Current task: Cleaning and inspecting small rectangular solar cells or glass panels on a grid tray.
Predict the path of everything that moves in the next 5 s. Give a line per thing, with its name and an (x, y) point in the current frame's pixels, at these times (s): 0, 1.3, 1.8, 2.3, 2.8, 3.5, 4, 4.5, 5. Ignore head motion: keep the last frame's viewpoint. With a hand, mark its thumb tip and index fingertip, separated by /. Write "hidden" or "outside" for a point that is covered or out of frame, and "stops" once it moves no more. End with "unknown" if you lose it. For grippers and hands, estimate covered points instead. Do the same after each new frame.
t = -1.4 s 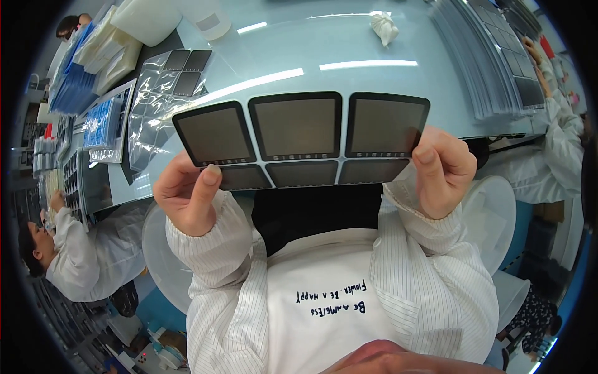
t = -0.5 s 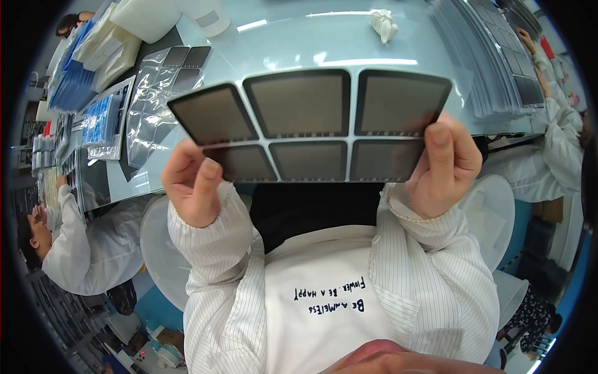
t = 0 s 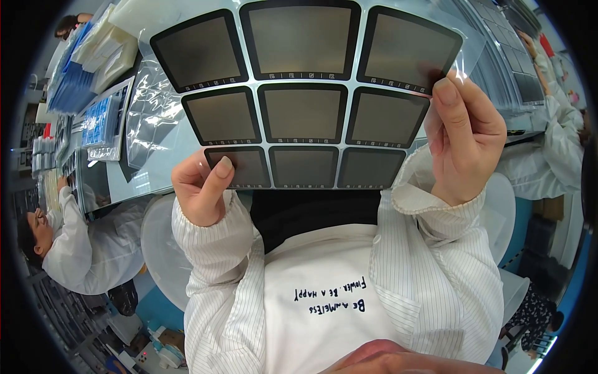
clear sheet with grid of dark panels: (303, 126) (360, 129) (378, 130) (392, 122) (398, 112) (346, 112) (314, 103) (302, 85) (316, 81)
single small dark panel: hidden hidden hidden hidden (373, 170) (330, 174) (310, 169) (303, 132) (316, 119)
left hand: (226, 162)/(220, 180) (276, 188)/(277, 181) (293, 190)/(292, 184) (306, 190)/(306, 176) (297, 190)/(299, 181) (254, 185)/(257, 182) (226, 177)/(231, 176) (202, 173)/(214, 169) (215, 168)/(224, 163)
right hand: (443, 92)/(434, 64) (480, 98)/(472, 74) (484, 96)/(475, 74) (492, 94)/(481, 73) (534, 78)/(523, 48) (521, 66)/(494, 28) (492, 38)/(468, 8) outside unknown

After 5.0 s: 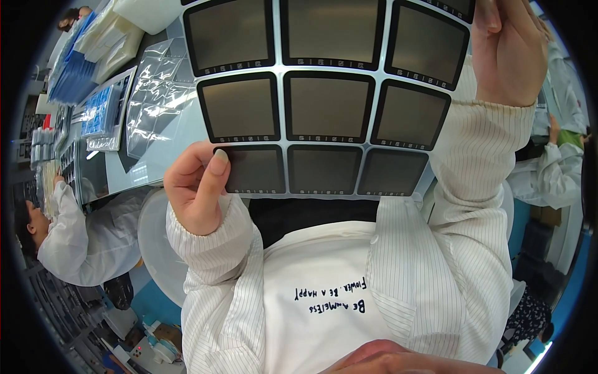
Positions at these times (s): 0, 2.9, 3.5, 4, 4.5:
clear sheet with grid of dark panels: (329, 70) (321, 61) (334, 92) (326, 90) (308, 93)
single small dark panel: (327, 108) (321, 67) (335, 110) (330, 116) (312, 117)
left hand: (218, 156)/(228, 153) (202, 145)/(202, 94) (240, 176)/(245, 136) (242, 180)/(245, 143) (255, 173)/(246, 138)

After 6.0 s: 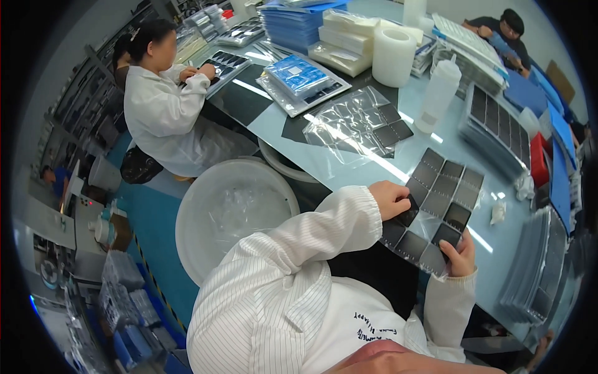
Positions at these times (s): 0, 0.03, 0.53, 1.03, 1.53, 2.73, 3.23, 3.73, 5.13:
single small dark panel: (407, 212) (408, 210) (281, 157) (265, 166) (252, 173) hidden hidden hidden hidden
crumpled white wiping cloth: (497, 213) (497, 213) (497, 213) (497, 213) (497, 213) (497, 213) (497, 213) (497, 213) (450, 178)
left hand: (409, 203)/(399, 204) (409, 202)/(398, 203) (274, 161)/(282, 171) (292, 147)/(296, 152) (250, 158)/(252, 159) (322, 98)/(327, 101) (334, 122)/(338, 127) (381, 191)/(393, 182) (391, 201)/(408, 185)
right hand: (440, 239)/(448, 217) (442, 240)/(452, 218) (455, 232)/(468, 216) (447, 233)/(461, 216) (445, 249)/(457, 229) (453, 269)/(464, 248) (454, 263)/(470, 244) (498, 231)/(510, 221) (443, 187)/(451, 179)

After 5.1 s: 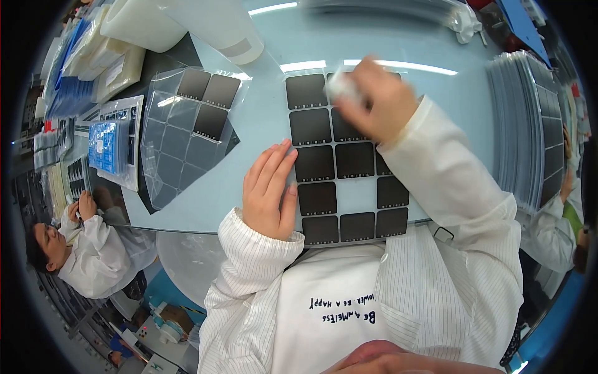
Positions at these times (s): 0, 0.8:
crumpled white wiping cloth: (342, 89) (366, 132)
right hand: (340, 110)/(345, 90) (374, 143)/(377, 125)

